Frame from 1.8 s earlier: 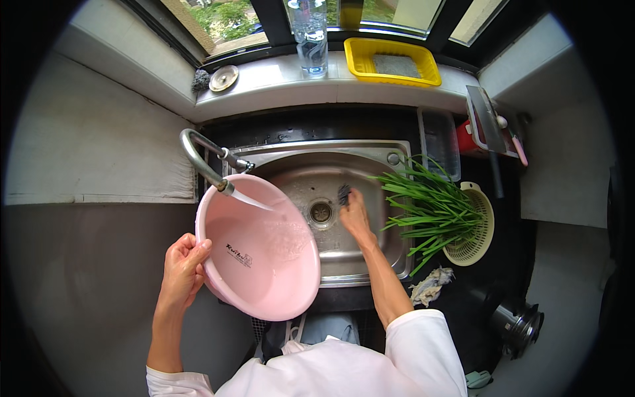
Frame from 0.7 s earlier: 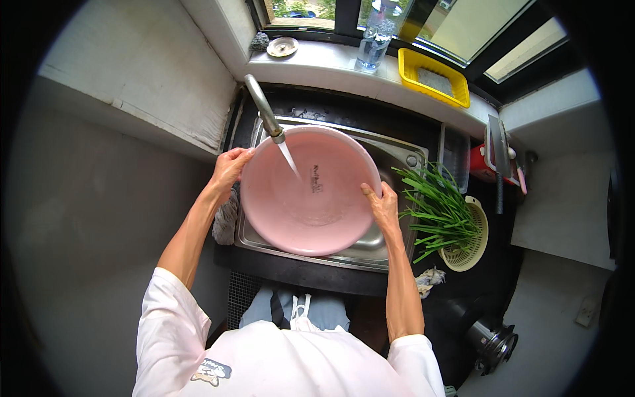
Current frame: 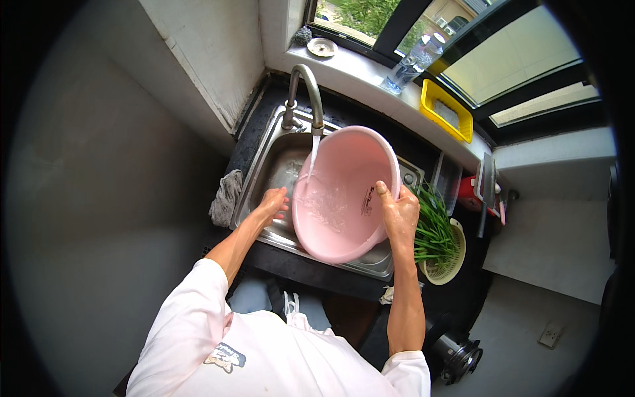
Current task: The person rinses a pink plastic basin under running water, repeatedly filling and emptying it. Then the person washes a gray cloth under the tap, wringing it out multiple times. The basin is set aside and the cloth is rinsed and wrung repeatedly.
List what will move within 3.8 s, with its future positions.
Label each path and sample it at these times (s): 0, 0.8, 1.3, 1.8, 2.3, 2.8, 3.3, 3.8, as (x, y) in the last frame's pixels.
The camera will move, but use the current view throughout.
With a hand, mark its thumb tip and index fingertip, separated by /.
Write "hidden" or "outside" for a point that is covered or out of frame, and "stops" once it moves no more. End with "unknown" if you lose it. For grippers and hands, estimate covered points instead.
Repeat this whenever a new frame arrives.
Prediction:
pink plastic basin: (345, 196) (347, 187) (313, 205) (335, 209) (353, 198) (338, 190) (331, 203) (339, 196)
left hand: (285, 187)/(285, 194) (294, 157)/(291, 163) (273, 155)/(271, 141) (314, 199)/(314, 193) (339, 247)/(334, 245) (384, 214)/(383, 211) (338, 181)/(337, 173) (362, 243)/(361, 245)
right hand: (380, 181)/(384, 195) (390, 211)/(396, 227) (364, 220)/(356, 226) (380, 204)/(378, 217) (397, 198)/(394, 214) (365, 214)/(366, 230) (347, 245)/(347, 251) (366, 218)/(368, 239)

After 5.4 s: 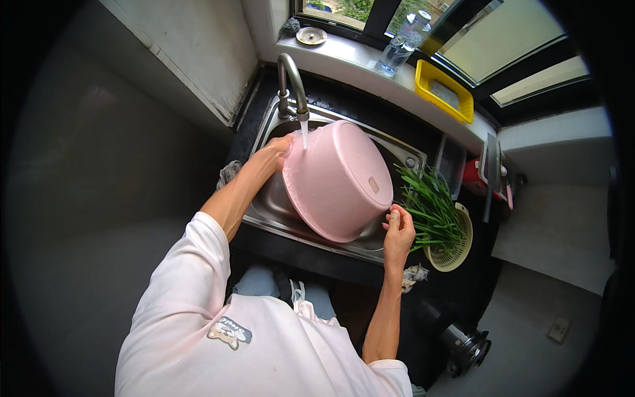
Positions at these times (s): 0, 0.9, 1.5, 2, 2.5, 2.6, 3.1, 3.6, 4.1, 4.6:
pink plastic basin: (337, 182) (310, 159) (317, 173) (312, 175) (314, 188) (313, 194) (336, 188) (319, 184) (310, 179) (311, 178)
left hand: (294, 135)/(305, 141) (275, 199)/(279, 197) (289, 186)/(279, 185) (280, 174)/(281, 172) (261, 174)/(268, 165) (259, 175)/(266, 169) (291, 192)/(290, 195) (264, 194)/(265, 184) (291, 182)/(288, 178) (289, 166)/(278, 152)
right hand: (392, 211)/(389, 206) (355, 164)/(370, 151) (326, 160)/(325, 158) (319, 133)/(319, 126) (369, 178)/(376, 178) (370, 189)/(375, 190) (364, 179)/(373, 191) (372, 215)/(374, 214) (330, 165)/(330, 165) (295, 126)/(284, 135)

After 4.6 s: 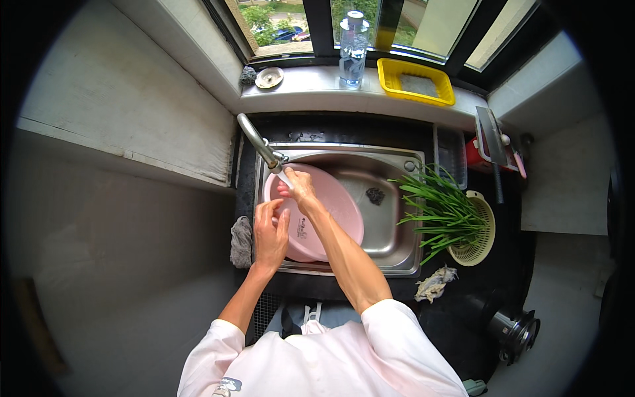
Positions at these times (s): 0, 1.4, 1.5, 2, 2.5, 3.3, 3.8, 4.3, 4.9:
pink plastic basin: (313, 213) (313, 213) (313, 213) (313, 213) (313, 213) (316, 215) (330, 207) (312, 225) (336, 217)
left hand: (287, 211)/(275, 200) (313, 179)/(315, 187) (305, 170)/(312, 174) (315, 175)/(310, 183) (315, 186)/(319, 183) (266, 202)/(261, 202) (288, 227)/(286, 227) (262, 198)/(260, 199) (307, 211)/(306, 212)
right hand: (287, 168)/(281, 178) (317, 178)/(293, 182) (323, 189)/(294, 188) (288, 189)/(286, 192) (313, 164)/(303, 165) (367, 215)/(372, 220) (381, 186)/(387, 176) (373, 219)/(373, 229) (349, 210)/(365, 225)

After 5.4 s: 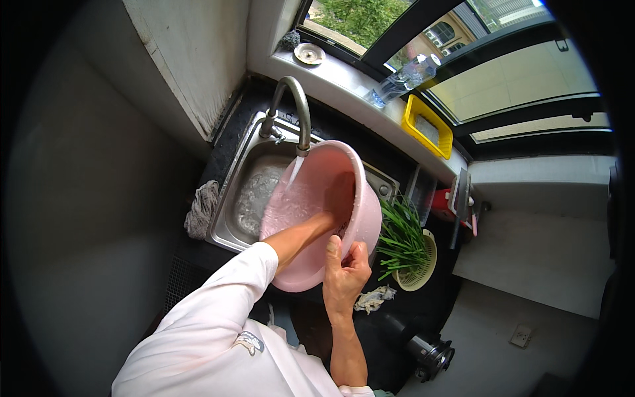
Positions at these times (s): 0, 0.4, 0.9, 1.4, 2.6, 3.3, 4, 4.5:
pink plastic basin: (321, 213) (328, 217) (318, 210) (303, 218) (302, 202) (318, 221) (343, 206) (333, 216)
left hand: (351, 196)/(349, 192) (316, 249)/(311, 245) (367, 238)/(365, 239) (331, 192)/(328, 188) (245, 204)/(241, 196) (275, 167)/(282, 183) (300, 155)/(294, 145) (292, 163)/(287, 155)
right hand: (335, 238)/(342, 257) (372, 237)/(371, 251) (344, 244)/(345, 257) (321, 262)/(327, 276) (362, 204)/(363, 208) (362, 234)/(363, 228) (359, 252)/(370, 244) (352, 236)/(359, 229)

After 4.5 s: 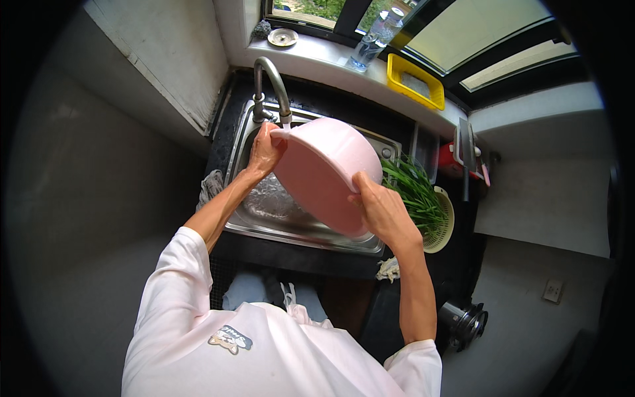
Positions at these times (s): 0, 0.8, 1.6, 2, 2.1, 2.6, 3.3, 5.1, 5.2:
pink plastic basin: (327, 175) (306, 176) (311, 194) (307, 178) (300, 174) (305, 184) (291, 174) (308, 171) (309, 171)
left hand: (288, 140)/(282, 134) (276, 149)/(270, 153) (265, 194)/(256, 188) (284, 183)/(286, 189) (274, 167)/(279, 176) (250, 180)/(261, 179) (252, 206)/(257, 201) (279, 138)/(284, 140) (284, 136)/(287, 139)
right hand: (354, 195)/(359, 187) (356, 166)/(367, 144) (357, 164)/(356, 165) (327, 120)/(324, 126) (340, 122)/(335, 125) (372, 197)/(367, 193) (342, 176)/(340, 156) (338, 180)/(345, 163) (338, 181)/(344, 162)

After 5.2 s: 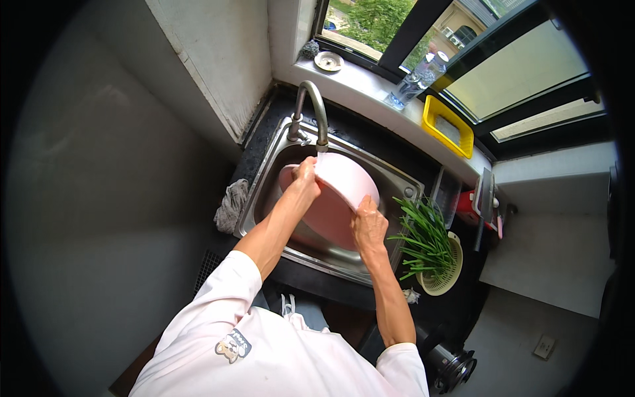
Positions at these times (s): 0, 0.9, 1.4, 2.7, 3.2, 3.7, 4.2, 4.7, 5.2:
pink plastic basin: (332, 197) (317, 188) (342, 203) (348, 216) (351, 207) (317, 218) (349, 213) (347, 203) (308, 213)
left hand: (314, 158)/(317, 161) (270, 197)/(281, 206) (280, 200)/(286, 213) (310, 166)/(316, 185) (310, 155)/(311, 152) (296, 152)/(286, 158) (318, 159)/(323, 177) (304, 153)/(304, 145) (284, 152)/(281, 151)
right hand: (358, 211)/(368, 194) (335, 209)/(332, 188) (374, 181)/(378, 170) (362, 238)/(366, 249) (367, 261)/(370, 266) (368, 247)/(357, 256) (340, 256)/(363, 234) (369, 259)/(388, 248) (357, 237)/(351, 237)

